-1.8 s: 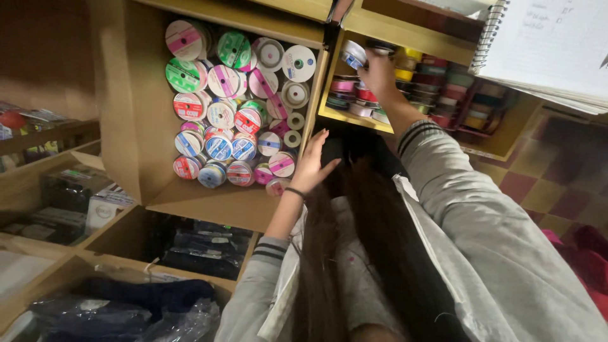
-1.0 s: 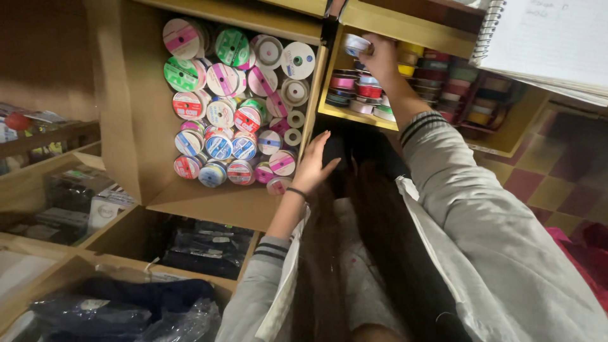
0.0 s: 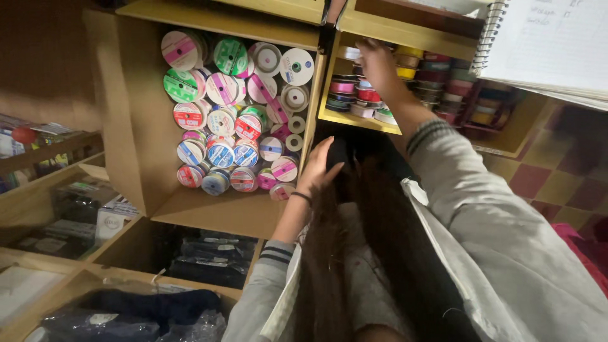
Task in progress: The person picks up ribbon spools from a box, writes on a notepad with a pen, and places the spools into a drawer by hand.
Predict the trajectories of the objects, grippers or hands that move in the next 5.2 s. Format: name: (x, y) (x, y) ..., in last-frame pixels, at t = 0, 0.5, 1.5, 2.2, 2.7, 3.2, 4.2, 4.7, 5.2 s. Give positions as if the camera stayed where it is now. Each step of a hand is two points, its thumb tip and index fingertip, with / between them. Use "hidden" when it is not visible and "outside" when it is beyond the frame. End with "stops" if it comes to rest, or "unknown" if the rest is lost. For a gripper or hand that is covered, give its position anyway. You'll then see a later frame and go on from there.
green ribbon spool with pink label: hidden hidden hidden hidden hidden (250, 126) (564, 166) (556, 149) (540, 124)
left hand: (341, 163)/(333, 138) (341, 164)/(332, 140) (321, 159)/(323, 144) (259, 162)/(260, 160) (245, 174)/(246, 172) (223, 185)/(220, 179) outside outside (554, 136)/(564, 102)
right hand: (362, 60)/(354, 47) (358, 81)/(351, 74) (332, 89)/(333, 80) (264, 145)/(260, 143) (269, 134)/(266, 130) (259, 138)/(249, 124) (563, 177)/outside (560, 161)/outside (543, 133)/(601, 108)

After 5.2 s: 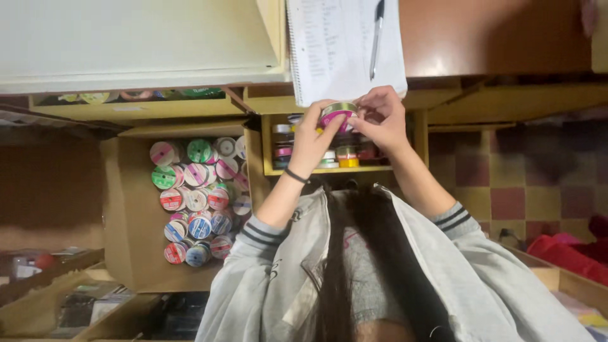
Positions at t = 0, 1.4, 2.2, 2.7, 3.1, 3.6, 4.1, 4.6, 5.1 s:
green ribbon spool with pink label: (338, 115) (314, 112) (319, 107) (319, 107) (317, 108) (322, 134) (289, 156) (290, 138) (279, 132)
ballpoint pen with black cap: (376, 38) (364, 33) (410, 20) (404, 17) (415, 17) (370, 42) hidden hidden hidden
left hand: (344, 117)/(337, 100) (330, 95)/(304, 56) (337, 94)/(310, 50) (337, 93)/(310, 49) (335, 93)/(308, 53) (332, 126)/(320, 101) (284, 159)/(282, 152) (279, 181)/(273, 170) (278, 182)/(276, 172)
right hand: (347, 120)/(366, 99) (367, 52)/(368, 27) (374, 35)/(378, 28) (371, 36)/(368, 33) (379, 31)/(398, 10) (373, 60)/(378, 57) (306, 152)/(304, 142) (296, 143)/(299, 134) (284, 134)/(284, 127)

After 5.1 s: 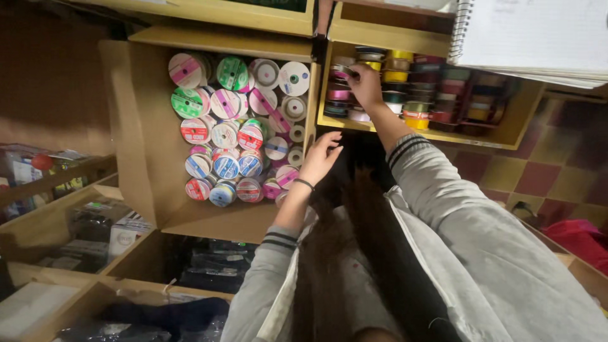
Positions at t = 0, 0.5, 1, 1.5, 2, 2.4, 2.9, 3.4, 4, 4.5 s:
left hand: (341, 147)/(339, 134) (345, 146)/(344, 132) (346, 146)/(345, 132) (347, 146)/(347, 132) (348, 147)/(348, 134) (348, 148)/(348, 135) (347, 149)/(347, 137) (349, 151)/(349, 139) (292, 144)/(294, 137) (273, 181)/(272, 178)
right hand: (346, 76)/(349, 65) (349, 81)/(347, 76) (351, 84)/(350, 88) (355, 86)/(353, 91) (355, 87)/(342, 79) (352, 84)/(348, 86) (352, 80)/(350, 82) (360, 82)/(347, 74) (394, 100)/(385, 94) (341, 121)/(328, 113)

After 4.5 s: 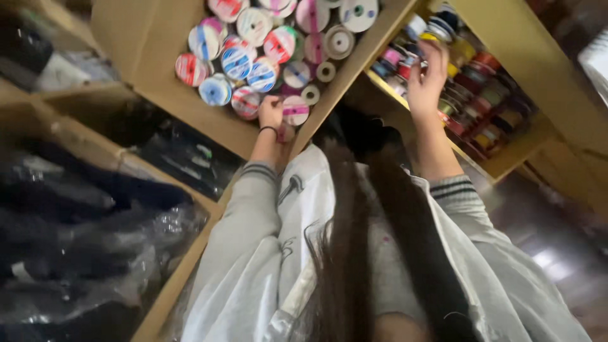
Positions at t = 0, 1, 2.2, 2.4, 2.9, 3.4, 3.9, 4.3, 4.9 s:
pale ribbon spool with pink label: hidden hidden (359, 69) (407, 77) (574, 122) outside outside outside (596, 136)
left hand: (280, 100)/(280, 96) (294, 87)/(283, 81) (353, 76)/(346, 57) (397, 86)/(399, 61) (566, 126)/outside outside outside outside (594, 144)/outside
right hand: (419, 61)/(417, 44) (324, 65)/(321, 62) (365, 78)/(373, 61) (420, 97)/(432, 84) outside outside outside outside outside

